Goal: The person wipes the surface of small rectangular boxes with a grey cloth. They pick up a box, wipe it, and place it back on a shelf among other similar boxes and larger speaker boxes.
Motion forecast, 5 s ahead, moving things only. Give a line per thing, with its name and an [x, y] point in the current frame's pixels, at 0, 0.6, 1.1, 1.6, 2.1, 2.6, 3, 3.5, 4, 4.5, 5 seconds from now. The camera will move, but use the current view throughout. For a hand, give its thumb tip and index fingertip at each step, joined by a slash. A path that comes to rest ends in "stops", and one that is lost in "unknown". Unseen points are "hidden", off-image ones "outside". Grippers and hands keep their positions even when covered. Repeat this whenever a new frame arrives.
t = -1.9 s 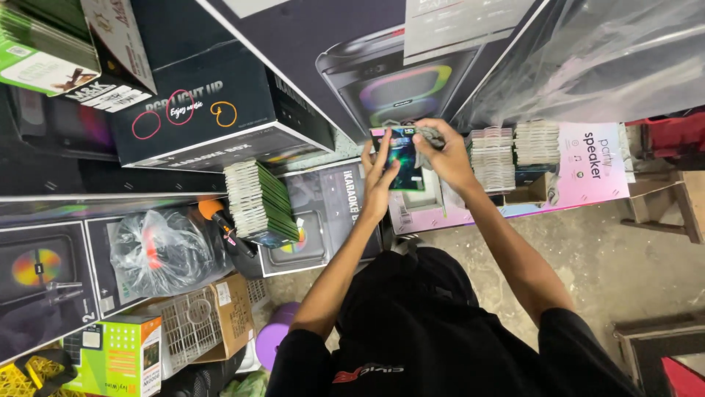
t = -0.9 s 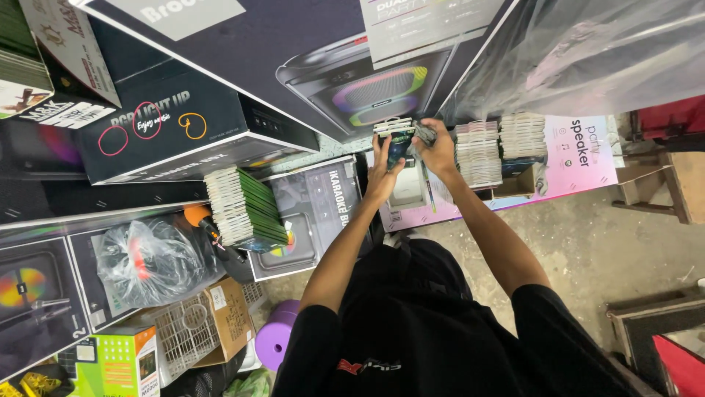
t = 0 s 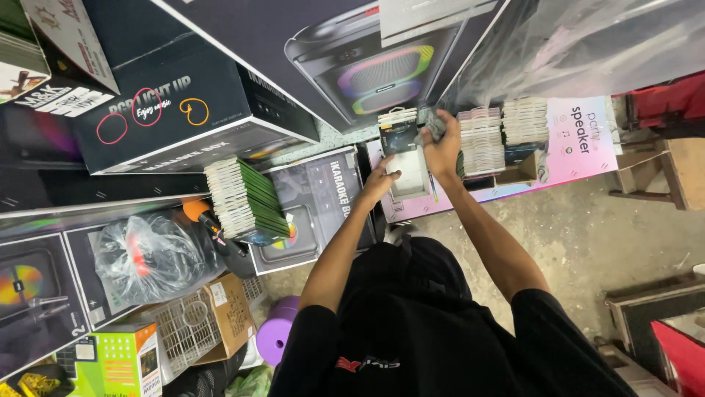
grey cloth: [433, 126] [308, 186] [240, 236] [240, 269] [250, 243] [262, 237] [247, 227] [217, 242] [216, 240] [238, 217] [251, 220]
small flat black-green box: hidden hidden hidden [229, 257] [233, 249] [256, 253] [231, 265] [239, 229] [260, 229] [226, 204] [200, 213]
left hand: [400, 174]/[394, 156] [303, 183]/[308, 175] [228, 236]/[235, 218] [239, 254]/[232, 246] [240, 255]/[212, 242] [250, 251]/[245, 239] [201, 256]/[220, 225] [204, 224]/[226, 199] [227, 214]/[250, 190] [187, 206]/[196, 172] [148, 216]/[162, 184]
right hand: [423, 132]/[439, 111] [312, 195]/[307, 177] [248, 240]/[239, 230] [234, 278]/[227, 259] [244, 258]/[248, 225] [249, 247]/[257, 231] [232, 231]/[248, 223] [236, 254]/[207, 243] [244, 239]/[195, 227] [250, 231]/[213, 212] [243, 227]/[231, 206]

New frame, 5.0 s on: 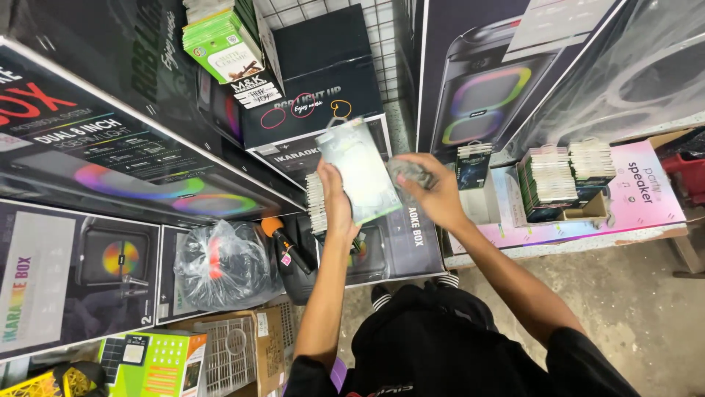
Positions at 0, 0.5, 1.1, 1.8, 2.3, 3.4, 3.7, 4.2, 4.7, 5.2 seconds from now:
grey cloth: [410, 173] [385, 226] [396, 162] [383, 217] [421, 172] [521, 136] [513, 147] [518, 145] [423, 197] [351, 241]
small flat black-green box: [359, 172] [366, 184] [389, 202] [360, 179] [412, 204] [483, 160] [479, 168] [477, 175] [461, 179] [461, 179]
left hand: [324, 165]/[333, 147] [316, 165]/[356, 141] [343, 166]/[383, 149] [313, 154]/[351, 131] [378, 157]/[412, 149] [486, 148]/[476, 135] [483, 160]/[475, 148] [477, 173]/[472, 152] [414, 196]/[414, 195] [327, 245]/[315, 237]
right hand: [399, 181]/[397, 159] [384, 231]/[366, 213] [395, 172]/[382, 148] [388, 216]/[372, 196] [415, 184]/[410, 160] [509, 136]/[510, 126] [502, 147]/[503, 138] [510, 146]/[519, 133] [426, 188]/[427, 170] [348, 253]/[347, 225]

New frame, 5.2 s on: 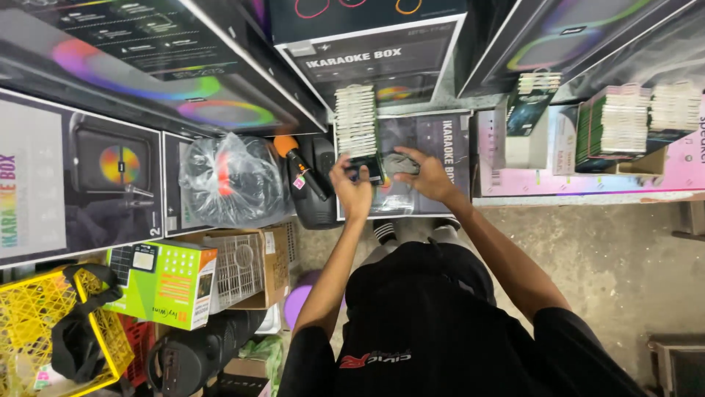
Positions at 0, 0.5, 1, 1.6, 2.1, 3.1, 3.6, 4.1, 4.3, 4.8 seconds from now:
grey cloth: [399, 165] [385, 173] [431, 125] [473, 92] [504, 35] [508, 79] [467, 132] [529, 36] [488, 56] [504, 70]
small flat black-green box: [365, 169] [365, 170] [403, 151] [458, 83] [468, 74] [448, 58] [440, 65] [485, 95] [475, 110] [460, 88]
left hand: [366, 167]/[354, 156] [358, 178]/[347, 173] [382, 129]/[386, 117] [420, 66]/[439, 36] [425, 57]/[438, 24] [412, 43]/[404, 18] [392, 39]/[452, 49] [454, 56]/[487, 57] [444, 72]/[479, 78] [417, 61]/[463, 69]
right hand: [393, 178]/[396, 147] [378, 181]/[385, 159] [422, 128]/[430, 120] [463, 105]/[467, 84] [482, 54]/[486, 29] [492, 84]/[499, 64] [449, 141]/[443, 123] [504, 41]/[515, 12] [478, 78]/[475, 55] [484, 84]/[485, 63]

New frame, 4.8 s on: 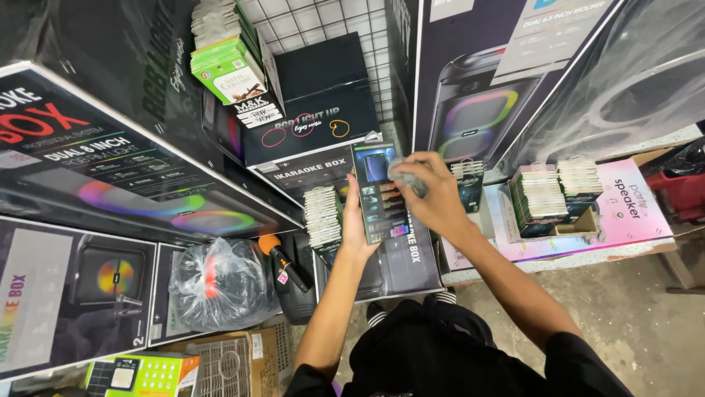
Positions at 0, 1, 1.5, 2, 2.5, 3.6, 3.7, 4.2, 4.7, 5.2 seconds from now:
grey cloth: [408, 178] [442, 197] [491, 176] [510, 160] [510, 171] [393, 231] [379, 242] [346, 266] [348, 270] [369, 235]
small flat black-green box: [381, 193] [418, 196] [460, 194] [472, 178] [475, 189] [462, 200] stops
small flat black-green box: hidden hidden hidden hidden hidden hidden hidden [328, 267] [333, 266] [359, 253]
left hand: [350, 177]/[385, 178] [395, 188]/[424, 194] [463, 167]/[455, 152] [477, 177]/[467, 159] [482, 189]/[472, 172] [376, 224]/[378, 225] [365, 235]/[371, 236] [322, 267]/[305, 257] [328, 273]/[319, 270] [344, 238]/[349, 226]
right hand: [397, 188]/[392, 175] [436, 198]/[433, 185] [480, 180]/[479, 169] [497, 164]/[499, 155] [499, 174]/[502, 166] [401, 227]/[397, 213] [378, 243]/[372, 225] [345, 273]/[344, 249] [344, 277]/[348, 255] [361, 235]/[372, 222]

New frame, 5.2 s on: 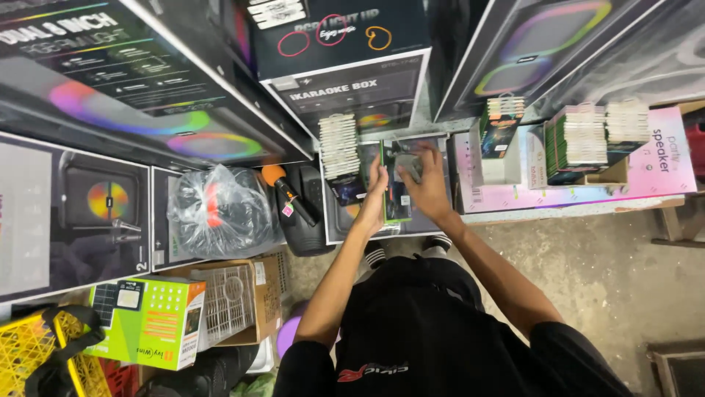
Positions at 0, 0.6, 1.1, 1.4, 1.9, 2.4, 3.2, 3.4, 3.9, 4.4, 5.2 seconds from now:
grey cloth: [409, 167] [461, 123] [460, 112] [445, 127] [435, 168] [465, 150] [444, 182] [462, 146] [463, 145] [488, 152] [553, 92]
small flat black-green box: [395, 185] [426, 154] [429, 149] [405, 137] [395, 133] [400, 137] [400, 156] [416, 166] [426, 161] [438, 136] [488, 161]
left hand: [382, 167]/[384, 155] [414, 127]/[420, 109] [414, 126]/[421, 107] [386, 124]/[387, 100] [373, 123]/[378, 96] [370, 126]/[391, 100] [368, 126]/[404, 104] [388, 125]/[424, 108] [405, 121]/[441, 104] [416, 94]/[457, 70] [489, 105]/[505, 100]
right hand: [400, 166]/[413, 152] [461, 132]/[458, 104] [456, 122]/[453, 96] [439, 141]/[436, 117] [434, 173]/[426, 151] [459, 163]/[458, 136] [433, 192]/[430, 183] [449, 158]/[454, 127] [459, 160]/[454, 133] [483, 173]/[478, 149] [535, 106]/[544, 78]

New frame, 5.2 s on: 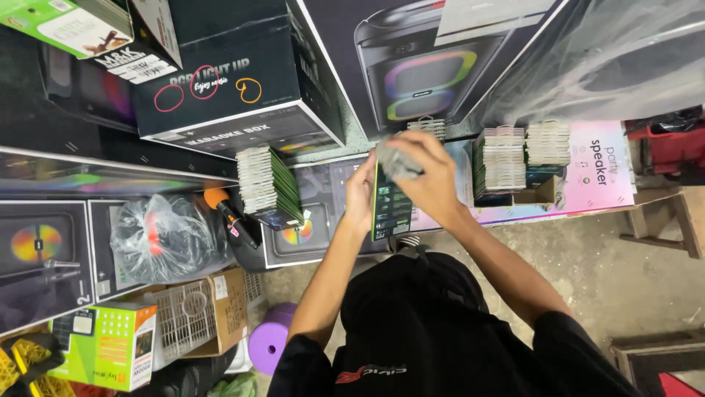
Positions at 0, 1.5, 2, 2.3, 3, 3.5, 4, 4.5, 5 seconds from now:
grey cloth: [398, 161] [446, 152] [447, 152] [449, 161] [319, 195] [278, 222] [261, 239] [276, 230] [246, 228]
small flat black-green box: [391, 198] [424, 158] stops
small flat black-green box: hidden hidden hidden hidden hidden [251, 234] [250, 236] [275, 258] [270, 235]
left hand: [368, 155]/[386, 148] [424, 160]/[400, 127] [414, 166]/[397, 132] [402, 170]/[396, 150] [309, 191]/[313, 189] [250, 227]/[244, 216] [248, 235]/[234, 221] [255, 233]/[258, 227] [242, 214]/[277, 213]
right hand: [384, 173]/[385, 149] [437, 156]/[454, 124] [436, 157]/[457, 126] [436, 162]/[455, 146] [320, 199]/[323, 180] [269, 229]/[274, 201] [257, 247]/[261, 221] [266, 234]/[277, 217] [238, 232]/[244, 215]

